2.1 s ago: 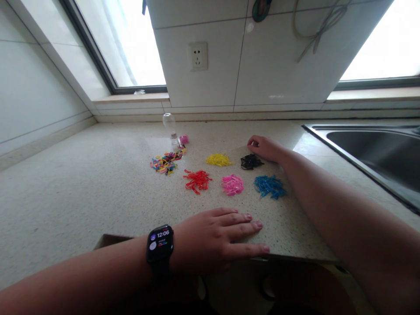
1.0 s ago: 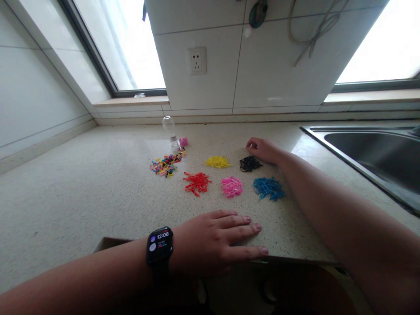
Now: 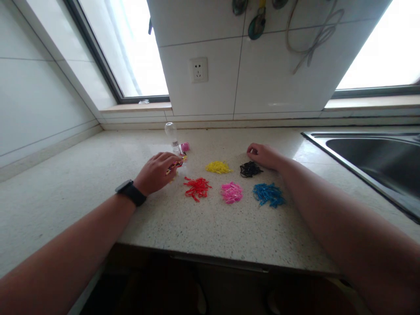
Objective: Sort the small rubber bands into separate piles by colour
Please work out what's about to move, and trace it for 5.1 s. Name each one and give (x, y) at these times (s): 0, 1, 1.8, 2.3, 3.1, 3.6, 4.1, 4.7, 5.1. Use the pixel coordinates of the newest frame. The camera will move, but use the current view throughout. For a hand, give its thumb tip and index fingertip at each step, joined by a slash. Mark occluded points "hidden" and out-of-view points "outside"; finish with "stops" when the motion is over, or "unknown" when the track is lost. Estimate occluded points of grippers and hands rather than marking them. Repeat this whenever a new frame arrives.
black rubber band: hidden hidden hidden (190, 167) (203, 178) (202, 178) (202, 176) (198, 174) (198, 176)
blue rubber band: hidden hidden hidden hidden (205, 179) (204, 179) (203, 177) (213, 163) (261, 157)
left hand: (177, 168)/(182, 162) (169, 160)/(168, 163) (173, 161)/(172, 161) (186, 166)/(186, 166) (199, 177)/(199, 176) (199, 177)/(200, 176) (199, 177)/(199, 176) (196, 173)/(195, 173) (194, 175)/(195, 176)
right hand: (249, 155)/(248, 154) (248, 155)/(248, 154) (249, 155)/(248, 154) (248, 153)/(246, 152) (205, 180)/(205, 178) (201, 185)/(203, 183) (198, 184)/(203, 181) (212, 167)/(218, 166) (260, 162)/(262, 162)

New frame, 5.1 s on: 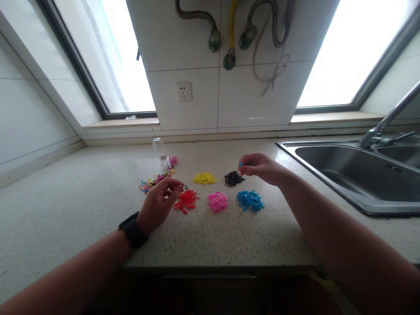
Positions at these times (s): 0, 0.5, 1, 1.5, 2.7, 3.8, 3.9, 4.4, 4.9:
black rubber band: (185, 187) (188, 189) (225, 194) (233, 175) hidden hidden hidden hidden hidden
blue rubber band: (240, 166) (246, 191) hidden hidden hidden hidden hidden hidden hidden
yellow rubber band: hidden hidden hidden hidden hidden hidden hidden (171, 177) (207, 172)
left hand: (181, 187)/(182, 187) (184, 190)/(185, 190) (222, 194)/(221, 196) (231, 175)/(229, 176) (142, 177)/(144, 176) stops
right hand: (238, 171)/(241, 171) (247, 194)/(250, 193) (243, 170)/(244, 173) (242, 167)/(241, 169) (234, 169)/(234, 171) (172, 189)/(174, 185) (167, 188)/(172, 185) (174, 183)/(176, 182) (207, 172)/(207, 174)

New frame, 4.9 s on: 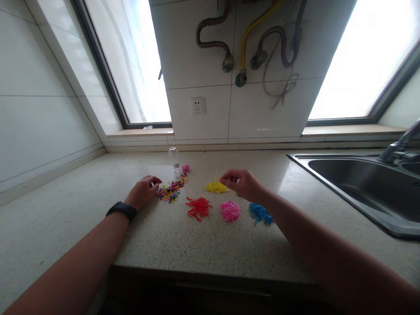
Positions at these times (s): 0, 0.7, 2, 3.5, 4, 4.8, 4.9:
yellow rubber band: hidden hidden hidden (192, 184) (202, 182) (216, 182) hidden
left hand: (159, 184)/(161, 184) (160, 187)/(162, 186) (169, 193)/(174, 193) (196, 183)/(198, 182) (205, 182)/(205, 183) (215, 184)/(217, 184) (214, 188)/(217, 188)
right hand: (221, 181)/(220, 184) (225, 184)/(224, 185) (237, 179)/(238, 182) stops

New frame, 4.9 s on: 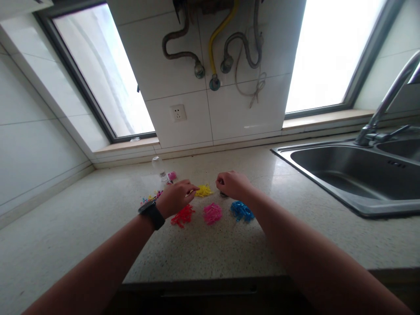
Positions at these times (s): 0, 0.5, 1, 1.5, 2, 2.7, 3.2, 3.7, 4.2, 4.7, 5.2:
blue rubber band: hidden hidden hidden hidden hidden (199, 183) (212, 185) (209, 184) (211, 189) (209, 190) (213, 186)
left hand: (195, 192)/(200, 191) (199, 252)/(208, 249) (202, 258)/(203, 259) (202, 262)/(204, 259) (202, 264)/(203, 260) (204, 268)/(202, 261) (197, 259)/(208, 256) stops
right hand: (218, 182)/(220, 185) (216, 185)/(217, 187) (197, 192)/(195, 191) (165, 203)/(169, 200) (168, 197)/(172, 196) (199, 182)/(202, 185) (215, 186)/(216, 189) (212, 185)/(213, 189) (212, 189)/(213, 188) (211, 193)/(214, 191) (214, 188)/(215, 190)

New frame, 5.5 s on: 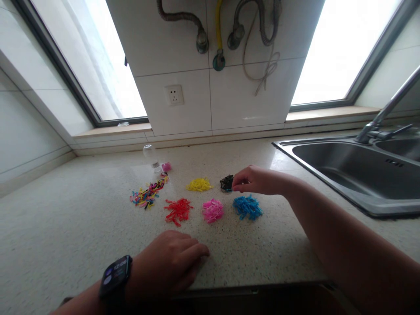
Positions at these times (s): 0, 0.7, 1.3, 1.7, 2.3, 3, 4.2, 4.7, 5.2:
blue rubber band: hidden hidden hidden hidden hidden (166, 201) (179, 215) (183, 219) (188, 218)
left hand: (196, 261)/(207, 260) (196, 261)/(207, 261) (148, 189)/(152, 186) (139, 192)/(140, 190) (137, 189)/(136, 189) (164, 198)/(165, 195) (177, 214)/(174, 213) (179, 218)/(180, 216) (184, 221)/(185, 219)
right hand: (234, 191)/(235, 192) (243, 196)/(252, 198) (239, 180)/(250, 185) (239, 181)/(251, 185) (239, 181)/(250, 186) (238, 183)/(248, 187) stops

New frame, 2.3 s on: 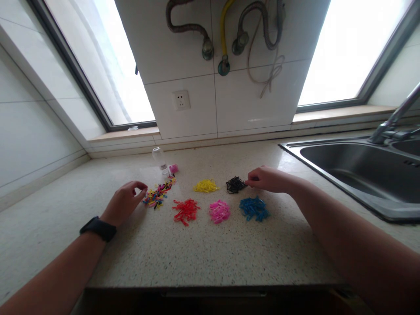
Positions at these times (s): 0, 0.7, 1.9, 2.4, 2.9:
blue rubber band: hidden (174, 201) (188, 214) (191, 218) (196, 218)
left hand: (147, 190)/(146, 190) (173, 198)/(173, 195) (185, 214)/(183, 213) (188, 217)/(189, 215) (193, 220)/(193, 219)

